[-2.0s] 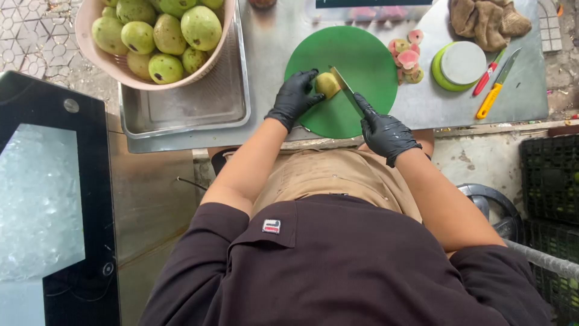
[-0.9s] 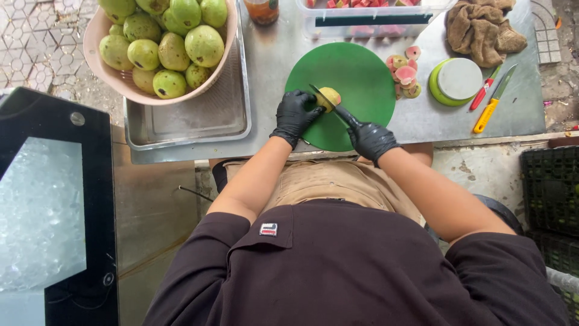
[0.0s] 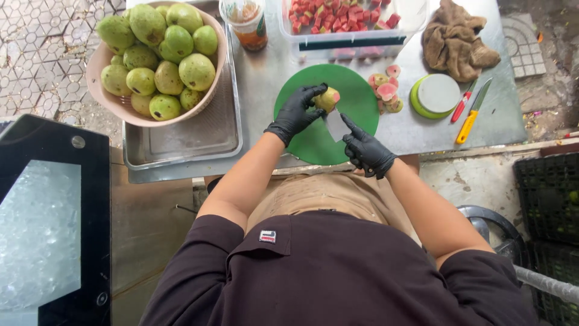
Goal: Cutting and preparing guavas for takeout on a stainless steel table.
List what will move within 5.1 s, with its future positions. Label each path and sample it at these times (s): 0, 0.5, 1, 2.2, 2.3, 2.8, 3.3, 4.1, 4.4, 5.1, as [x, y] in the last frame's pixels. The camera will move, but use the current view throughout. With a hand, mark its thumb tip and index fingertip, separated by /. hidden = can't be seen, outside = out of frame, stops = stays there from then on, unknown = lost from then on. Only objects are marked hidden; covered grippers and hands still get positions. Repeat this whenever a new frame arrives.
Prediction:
large kitchen knife: [337, 127] [372, 37] [379, 111] [364, 112] [366, 108] [357, 112] [350, 113] [338, 116] [335, 118] [315, 118]
large green guava: [196, 72] [196, 72] [196, 72] [162, 77] [139, 77] [265, 82] [322, 109] [316, 110] [304, 112] [305, 113]
left hand: [322, 114]/[324, 87] [302, 66]/[296, 33] [179, 62]/[163, 45] [187, 69]/[160, 63] [151, 67]/[149, 64] [245, 78]/[278, 69] [324, 120]/[314, 95] [317, 124]/[307, 98] [305, 130]/[297, 96] [308, 130]/[298, 101]
right hand: [345, 138]/[343, 116] [376, 75]/[370, 50] [380, 150]/[389, 122] [370, 154]/[376, 125] [370, 151]/[377, 123] [363, 160]/[370, 128] [362, 147]/[361, 121] [352, 143]/[345, 117] [347, 149]/[344, 120] [333, 146]/[321, 120]

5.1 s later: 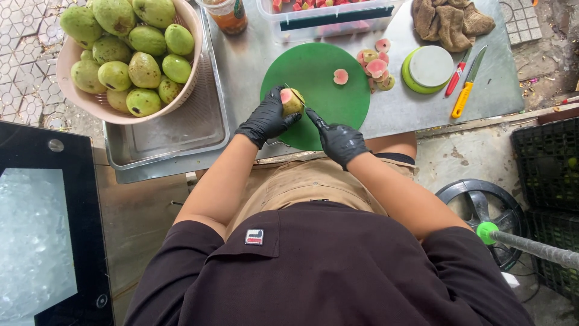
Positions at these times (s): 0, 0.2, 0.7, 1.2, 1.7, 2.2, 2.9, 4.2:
large kitchen knife: [303, 105] [307, 102] [347, 83] [374, 62] [377, 70] [379, 86] [349, 97] [331, 106]
large green guava: [290, 101] [284, 106] [291, 103] [297, 100] [312, 100] [296, 100] [295, 84] [290, 89]
green guava skin sliver: hidden [304, 97] [336, 75] [370, 52] hidden hidden [371, 65] [371, 65]
left hand: [297, 118]/[285, 88] [289, 123]/[280, 90] [296, 121]/[287, 84] [303, 117]/[293, 78] [331, 114]/[330, 68] [299, 125]/[276, 79] [290, 86]/[298, 81] [298, 94]/[279, 72]
right hand: [324, 134]/[309, 107] [328, 134]/[315, 107] [357, 108]/[357, 85] [376, 101]/[375, 72] [381, 107]/[376, 81] [386, 122]/[385, 102] [360, 140]/[363, 109] [346, 134]/[337, 106]

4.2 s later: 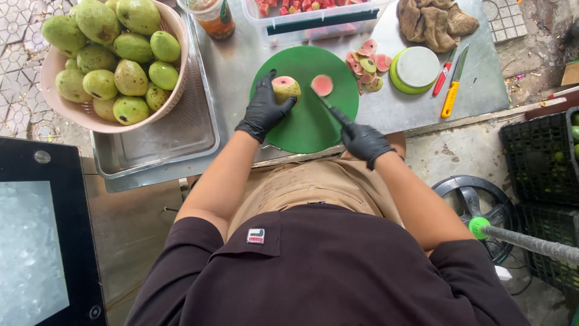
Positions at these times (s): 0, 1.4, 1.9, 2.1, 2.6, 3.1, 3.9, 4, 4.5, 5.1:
large kitchen knife: [327, 106] [320, 86] [318, 92] [314, 91] [320, 111] [322, 100] [315, 101] [315, 99] [315, 123] [364, 107]
large green guava: [285, 90] [302, 91] [304, 96] [305, 98] stops
left hand: [294, 94]/[274, 72] [315, 110]/[292, 74] [310, 109]/[297, 79] [310, 109]/[296, 82] [310, 113]/[297, 86] [307, 117]/[293, 91] [304, 115]/[296, 99] [304, 114]/[295, 99] [308, 118]/[288, 90] [288, 94]/[278, 67]
right hand: [343, 134]/[333, 106] [341, 120]/[333, 88] [339, 124]/[329, 92] [335, 123]/[324, 94] [330, 135]/[320, 107] [341, 132]/[334, 101] [337, 132]/[329, 101] [339, 133]/[329, 101] [327, 147]/[318, 118] [374, 144]/[372, 123]

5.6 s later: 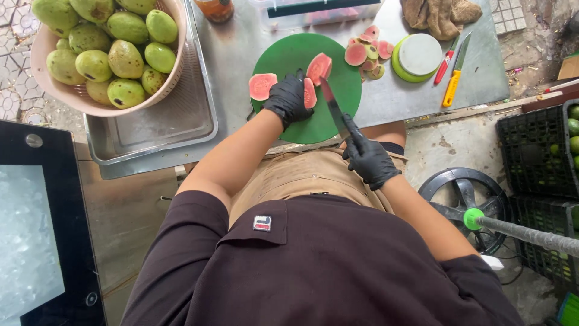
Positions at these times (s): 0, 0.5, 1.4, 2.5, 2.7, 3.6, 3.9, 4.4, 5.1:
large kitchen knife: [334, 109] [315, 100] [352, 95] [407, 100] [382, 94] [374, 90] [374, 98] [367, 91] [319, 100]
large green guava: [308, 93] [305, 98] [292, 115] [292, 115] [292, 115] [317, 86] [305, 84] [316, 108] [313, 102]
thick pink guava slice: [319, 68] [319, 68] [319, 68] [332, 68] [320, 61] [303, 50] stops
left hand: [309, 108]/[302, 73] [311, 118]/[292, 90] [309, 94]/[306, 71] [328, 87]/[323, 58] [316, 77]/[309, 50] [316, 82]/[321, 66] [300, 85]/[308, 66] [316, 104]/[330, 82] [313, 119]/[296, 107]
right hand: [347, 144]/[346, 114] [340, 132]/[325, 101] [367, 138]/[360, 114] [401, 144]/[413, 118] [385, 138]/[396, 110] [379, 136]/[391, 106] [380, 139]/[391, 110] [371, 130]/[379, 103] [342, 136]/[330, 104]

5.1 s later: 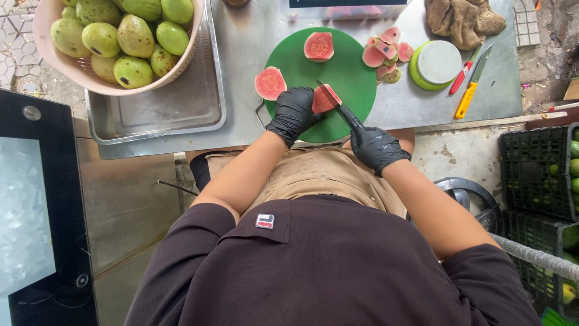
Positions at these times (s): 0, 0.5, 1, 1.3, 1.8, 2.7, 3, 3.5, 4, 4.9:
large kitchen knife: [333, 98] [327, 90] [322, 101] [351, 85] [353, 98] [340, 92] [345, 92] [335, 97] [331, 93] [359, 100]
large green guava: [325, 99] [327, 94] [325, 98] [323, 95] [331, 88] [327, 90] [326, 92] [327, 90] [330, 87] [333, 91]
left hand: [323, 117]/[307, 102] [318, 118]/[307, 100] [317, 115]/[305, 106] [308, 88]/[313, 77] [333, 104]/[322, 79] [329, 110]/[316, 81] [328, 111]/[314, 78] [328, 109]/[319, 81] [324, 109]/[312, 82] [345, 112]/[330, 67]
right hand: [353, 136]/[344, 103] [349, 129]/[339, 97] [345, 135]/[333, 105] [364, 123]/[367, 93] [364, 131]/[364, 99] [359, 126]/[350, 95] [363, 124]/[357, 94] [351, 129]/[343, 98] [350, 129]/[343, 96] [366, 124]/[368, 104]

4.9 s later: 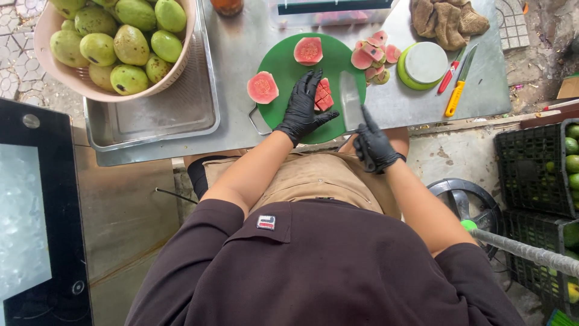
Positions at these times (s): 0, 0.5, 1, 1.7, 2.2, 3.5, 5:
large kitchen knife: [350, 102] [336, 106] [488, 10] [381, 76] [331, 102] [307, 107] [346, 99]
large green guava: [323, 94] [327, 76] hidden hidden hidden hidden hidden
rounded guava side piece: [262, 88] [262, 88] [262, 88] [306, 90] [304, 110] [306, 103] [308, 96]
left hand: [336, 115]/[319, 72] [336, 78]/[338, 51] unknown
right hand: [358, 125]/[359, 106] [343, 113]/[343, 88] [476, 56]/[498, 24] [386, 113]/[393, 84] [344, 133]/[342, 103] [328, 140]/[317, 110] [356, 139]/[361, 107]

